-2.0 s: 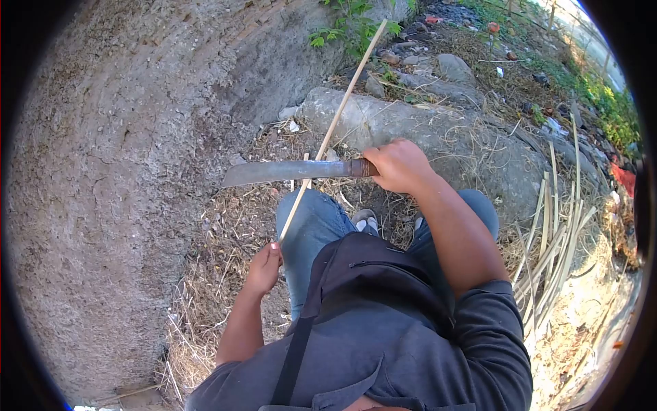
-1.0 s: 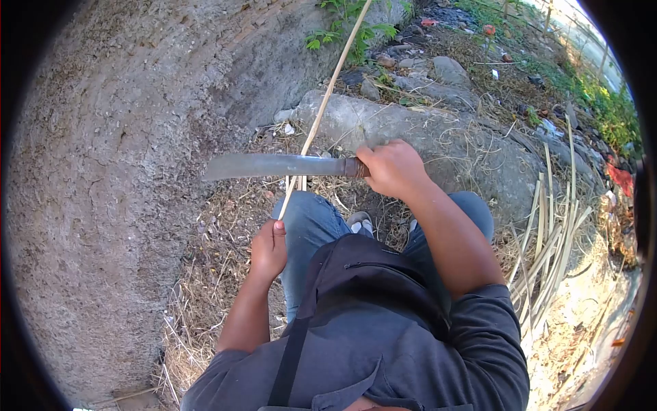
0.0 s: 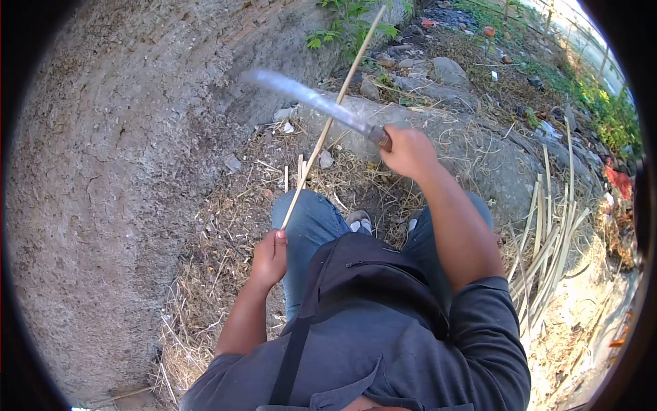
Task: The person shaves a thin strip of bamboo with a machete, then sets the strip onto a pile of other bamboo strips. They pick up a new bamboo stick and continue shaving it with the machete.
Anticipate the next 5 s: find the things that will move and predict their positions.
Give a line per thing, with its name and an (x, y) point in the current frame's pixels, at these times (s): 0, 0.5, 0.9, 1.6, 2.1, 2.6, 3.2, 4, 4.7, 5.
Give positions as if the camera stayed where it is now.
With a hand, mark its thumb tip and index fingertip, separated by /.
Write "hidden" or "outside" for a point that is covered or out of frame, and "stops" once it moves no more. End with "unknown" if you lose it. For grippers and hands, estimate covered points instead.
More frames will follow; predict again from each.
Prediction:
machete with brown handle: (328, 107) (307, 141) (342, 116) (313, 134) (333, 110) (332, 110) (335, 104) (312, 160) (342, 103) (357, 96)
thin bamboo strip: (327, 126) (318, 124) (336, 144) (317, 136) (323, 141) (318, 147) (315, 147) (331, 148) (318, 154) (324, 160)
left hand: (281, 230)/(284, 242) (282, 226)/(287, 240) (285, 234)/(285, 246) (271, 241)/(275, 255) (272, 244)/(275, 258) (262, 252)/(261, 261) (262, 259)/(262, 267) (265, 254)/(264, 261) (250, 258)/(248, 268) (256, 260)/(255, 268)
right hand: (385, 150)/(388, 139) (373, 168)/(371, 157) (390, 151)/(391, 144) (376, 161)/(377, 153) (387, 150)/(388, 143) (390, 148)/(392, 140) (390, 148)/(393, 139) (381, 162)/(380, 152) (406, 138)/(407, 130) (408, 140)/(411, 133)

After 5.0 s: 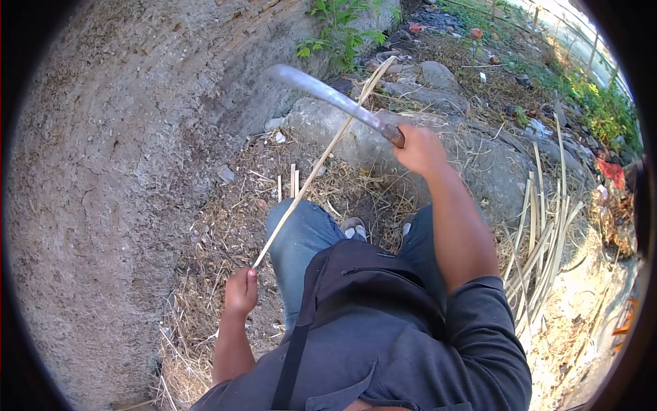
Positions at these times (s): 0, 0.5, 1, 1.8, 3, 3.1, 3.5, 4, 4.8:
machete with brown handle: (347, 104) (375, 78) (346, 99) (432, 68) (298, 173) (307, 144) (296, 185) (292, 199) (311, 141)
thin bamboo strip: (316, 169) (303, 181) (299, 179) (292, 151) (333, 133) (330, 134) (333, 130) (327, 133) (329, 144)
left hand: (253, 270)/(252, 278) (238, 276)/(238, 285) (228, 279)/(228, 287) (246, 255)/(241, 258) (288, 235)/(291, 249) (287, 234)/(289, 249) (291, 232)/(295, 245) (289, 232)/(292, 244) (282, 238)/(283, 250)
right hand: (398, 145)/(401, 138) (413, 134)/(417, 129) (407, 139)/(409, 129) (424, 119)/(431, 120) (367, 172)/(364, 161) (375, 164)/(373, 154) (364, 172)/(361, 164) (353, 187)/(350, 180) (373, 158)/(374, 151)

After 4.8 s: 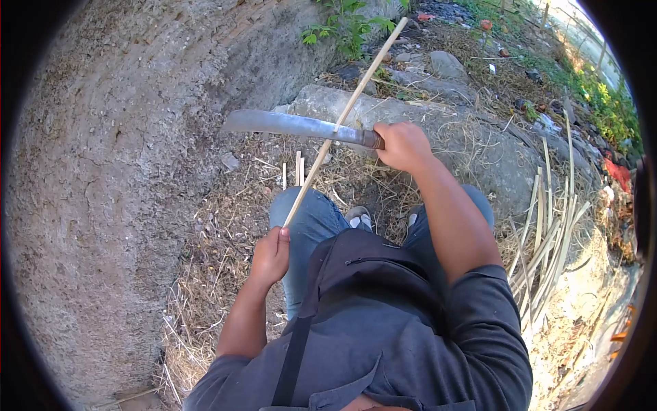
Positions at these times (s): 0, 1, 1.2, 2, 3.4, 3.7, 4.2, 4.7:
machete with brown handle: (316, 128) (309, 128) (304, 128) (305, 156) (292, 193) (323, 114) (302, 160) (338, 110)
thin bamboo strip: (335, 132) (322, 132) (322, 129) (329, 131) (320, 135) (317, 150) stops
left hand: (285, 228)/(285, 240) (284, 235)/(287, 249) (279, 237)/(282, 251) (284, 232)/(289, 249) (284, 233)/(291, 251) (271, 245)/(275, 262) (282, 246)/(288, 264) (275, 248)/(280, 264)
right hand: (380, 146)/(381, 140) (371, 154)/(371, 146) (370, 155)/(370, 147) (374, 150)/(373, 141) (359, 176)/(354, 170) (384, 142)/(386, 134) (366, 165)/(365, 159) (391, 143)/(393, 137)

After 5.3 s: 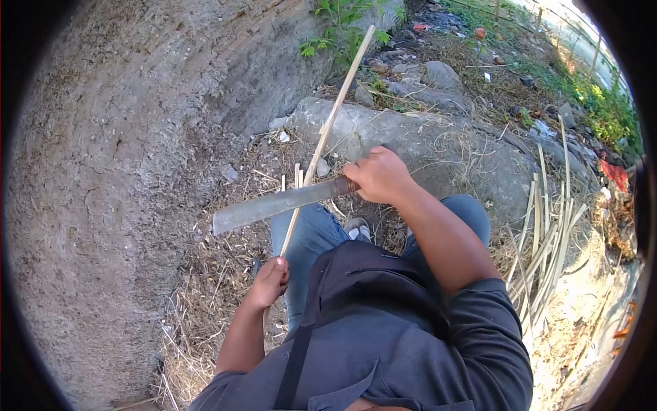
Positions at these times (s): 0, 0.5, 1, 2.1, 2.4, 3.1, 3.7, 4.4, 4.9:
machete with brown handle: (298, 197) (327, 118) (292, 201) (347, 106) (334, 106) (333, 101) (299, 191) (331, 118) (303, 187)
thin bamboo strip: (316, 154) (313, 171) (317, 157) (306, 174) (309, 172) (308, 159) (313, 158) (328, 180) (327, 168)
left hand: (278, 256)/(283, 274) (272, 273)/(275, 290) (279, 258)/(283, 274) (257, 274)/(259, 291) (276, 277)/(268, 270) (282, 253)/(278, 259) (281, 252)/(290, 260) (276, 265)/(276, 274) (282, 253)/(283, 266)
right hand: (366, 173)/(364, 164) (379, 158)/(383, 151) (356, 188)/(351, 181) (399, 144)/(402, 135) (391, 144)/(395, 135) (391, 143)/(394, 135) (364, 179)/(360, 170) (386, 151)/(389, 143) (365, 184)/(362, 178)

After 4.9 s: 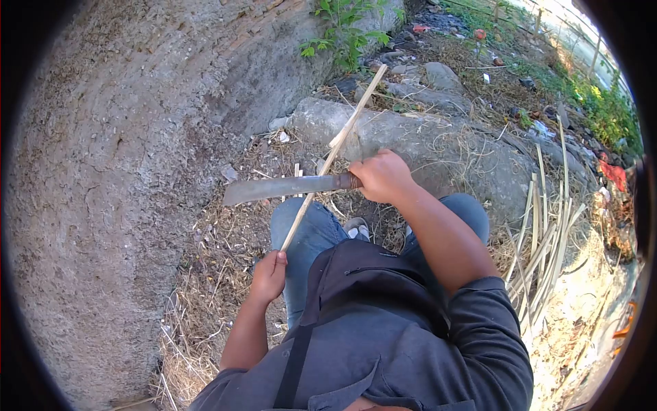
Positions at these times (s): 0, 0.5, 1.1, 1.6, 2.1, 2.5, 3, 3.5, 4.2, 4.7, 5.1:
machete with brown handle: (303, 185) (348, 112) (333, 117) (326, 137) (359, 96) (345, 109) (310, 166) (427, 127) (295, 157) (331, 117) (329, 119)
thin bamboo strip: (326, 166) (314, 172) (300, 176) (301, 181) (295, 178) (297, 180) (298, 168) (265, 157) (317, 147) (308, 158) (298, 154)
left hand: (281, 251)/(283, 264) (265, 263)/(266, 273) (254, 265)/(257, 277) (261, 265)/(262, 276) (247, 267)/(249, 282) (259, 267)/(261, 279) (256, 260)/(259, 273) (242, 262)/(249, 277) (276, 243)/(279, 258) (271, 244)/(269, 253) (261, 244)/(263, 250)
right hand: (364, 182)/(361, 177) (392, 157)/(394, 153) (389, 147)/(389, 140) (376, 171)/(375, 168) (404, 140)/(405, 133) (379, 161)/(383, 157) (376, 167)/(376, 159) (413, 132)/(414, 134) (366, 168)/(365, 157) (383, 158)/(386, 150) (384, 156)/(385, 150)

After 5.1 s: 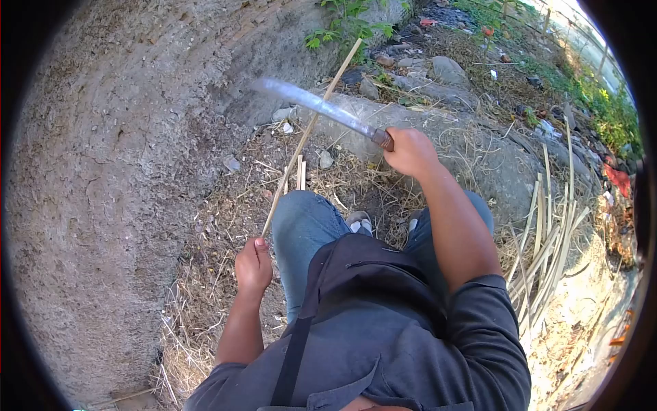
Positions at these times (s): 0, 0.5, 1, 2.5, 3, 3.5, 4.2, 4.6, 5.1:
machete with brown handle: (334, 111) (307, 141) (298, 158) (338, 108) (331, 107) (307, 140) (301, 181) (303, 167) (304, 160)
thin bamboo strip: (301, 146) (313, 150) (315, 146) (309, 154) (307, 158) (306, 141) (333, 148) (324, 144) (321, 135)
left hand: (261, 238)/(264, 244) (268, 238)/(270, 245) (277, 238)/(279, 247) (271, 244)/(269, 255) (262, 251)/(260, 257) (270, 238)/(269, 249) (291, 233)/(285, 246) (286, 232)/(287, 241) (285, 225)/(285, 234)
right hand: (390, 150)/(391, 144) (372, 163)/(371, 155) (365, 172)/(364, 162) (395, 146)/(395, 141) (391, 146)/(392, 138) (374, 165)/(374, 157) (369, 176)/(365, 170) stops

